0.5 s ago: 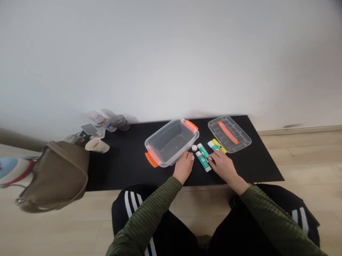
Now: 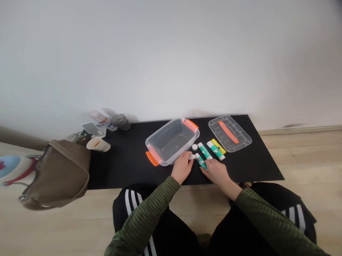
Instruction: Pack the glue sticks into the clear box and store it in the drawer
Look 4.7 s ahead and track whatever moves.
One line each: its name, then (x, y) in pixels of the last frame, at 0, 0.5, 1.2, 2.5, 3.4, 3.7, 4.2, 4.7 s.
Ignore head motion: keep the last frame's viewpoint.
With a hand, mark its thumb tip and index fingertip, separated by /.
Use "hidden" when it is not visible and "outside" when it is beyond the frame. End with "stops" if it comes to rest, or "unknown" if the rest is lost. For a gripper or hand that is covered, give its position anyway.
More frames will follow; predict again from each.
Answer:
green glue stick: (201, 162) (207, 162) (206, 164) (209, 165) (220, 146) (220, 148) (222, 149) (222, 149)
white glue stick cap: (192, 156) (192, 152) (195, 156) (199, 158) hidden hidden hidden hidden
white glue stick cap: (194, 147) (194, 147) (194, 147) (194, 147) (194, 154) (194, 156) (192, 157) (191, 154)
left hand: (192, 160)/(193, 155) (192, 153)/(193, 150) (195, 157)/(195, 152) (198, 158)/(200, 152) (195, 157)/(196, 153) (194, 159)/(196, 155) (193, 160)/(194, 156) (190, 154)/(191, 153)
right hand: (202, 166)/(206, 166) (209, 168)/(210, 164) (209, 170)/(209, 165) (212, 166)/(208, 166) (223, 150)/(224, 148) (223, 151)/(223, 150) (201, 157)/(201, 156) (204, 157)/(206, 156)

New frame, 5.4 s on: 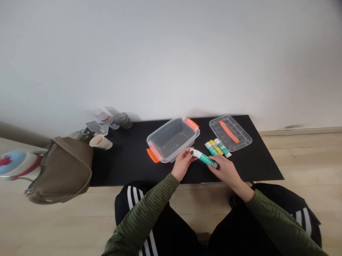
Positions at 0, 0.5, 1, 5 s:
green glue stick: (206, 159) (207, 160) (207, 162) (172, 164)
left hand: (193, 152)/(194, 149) (196, 155)/(196, 150) (197, 158)/(196, 152) unknown
right hand: (210, 164)/(208, 158) (211, 165)/(208, 158) (211, 169)/(209, 162) (211, 157)/(213, 155)

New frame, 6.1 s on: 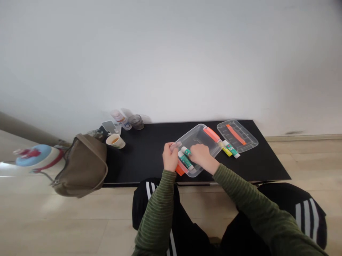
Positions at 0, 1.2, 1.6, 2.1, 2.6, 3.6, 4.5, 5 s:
green glue stick: (187, 151) (195, 158) stops
green glue stick: (231, 149) (231, 149) (231, 149) (231, 149) (231, 149) (229, 146) (239, 136) (204, 152)
yellow glue stick: (226, 150) (226, 150) (225, 150) (224, 139) (192, 151) (207, 157) stops
clear box with orange latches: (196, 150) (197, 150) (198, 150) (197, 150) (198, 150) (198, 150) (200, 151) (206, 156)
left hand: (175, 150)/(175, 146) (179, 146)/(176, 146) (179, 146)/(176, 146) (178, 147)/(176, 145) (176, 150)/(176, 146) (179, 146)/(176, 145) (180, 148)/(179, 145) (182, 151)/(184, 146)
right hand: (191, 155)/(193, 154) (233, 152)/(231, 151) (227, 154)/(228, 154) (226, 149)/(226, 145) (198, 155)/(199, 153) (229, 145)/(230, 140) (236, 141)/(239, 133) (206, 154)/(207, 153)

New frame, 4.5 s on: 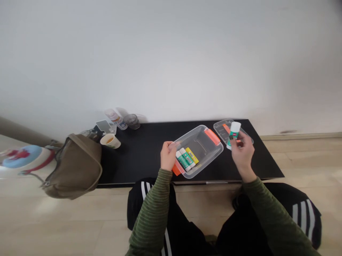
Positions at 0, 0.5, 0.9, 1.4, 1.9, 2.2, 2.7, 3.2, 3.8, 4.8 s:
green glue stick: (233, 135) (199, 151) (200, 156) (216, 160) stops
clear box with orange latches: (196, 151) (201, 156) (203, 157) (203, 152) (202, 153) (205, 152) (207, 154) (207, 155) stops
clear lid with orange handle: (227, 130) (227, 130) (227, 130) (227, 130) (241, 126) (253, 118) (219, 141) (211, 144) (210, 146) (213, 143)
left hand: (175, 148)/(175, 145) (178, 151)/(180, 146) (180, 151)/(182, 146) (184, 142)/(184, 140) (180, 148)/(179, 148) (182, 146)/(182, 144) (180, 142)/(184, 141) unknown
right hand: (231, 140)/(234, 133) (202, 154)/(203, 153) (198, 154)/(199, 149) (236, 149)/(234, 149) (240, 143)/(238, 142) (272, 135)/(273, 132) (236, 133)/(236, 134) (227, 131)/(224, 135) (221, 136)/(219, 136) (224, 148)/(224, 142)

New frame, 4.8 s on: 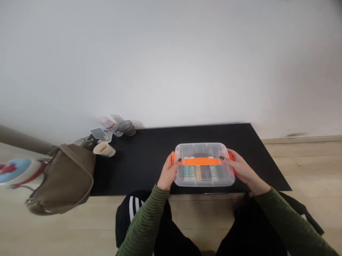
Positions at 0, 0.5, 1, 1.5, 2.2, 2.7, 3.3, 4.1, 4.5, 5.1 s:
clear box with orange latches: (204, 167) (203, 167) (203, 167) (203, 167) (204, 167) (204, 168) (202, 184) (206, 232) (198, 220) (197, 211)
clear lid with orange handle: (203, 162) (203, 162) (203, 162) (202, 162) (203, 160) (203, 161) (202, 179) (205, 225) (198, 213) (197, 208)
white drawer: hidden hidden hidden hidden (219, 200) (221, 202) (229, 233) (228, 229) (228, 229) (229, 234)
right hand: (221, 158)/(222, 151) (221, 157)/(222, 147) (221, 158)/(226, 146) (231, 160)/(234, 149) unknown

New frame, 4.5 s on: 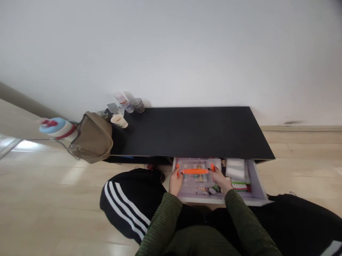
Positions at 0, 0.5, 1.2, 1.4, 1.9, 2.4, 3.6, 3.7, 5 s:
white drawer: (218, 184) (218, 179) (220, 152) (220, 140) (220, 140) (220, 140) (214, 162) (214, 163) (219, 185)
left hand: (184, 174)/(182, 168) (208, 204)/(209, 212) (204, 167)/(207, 166) (204, 172)/(204, 173) (185, 150)/(189, 122) (197, 142)/(192, 126) (195, 168)/(195, 154) (195, 168)/(195, 154) (208, 223)/(212, 211)

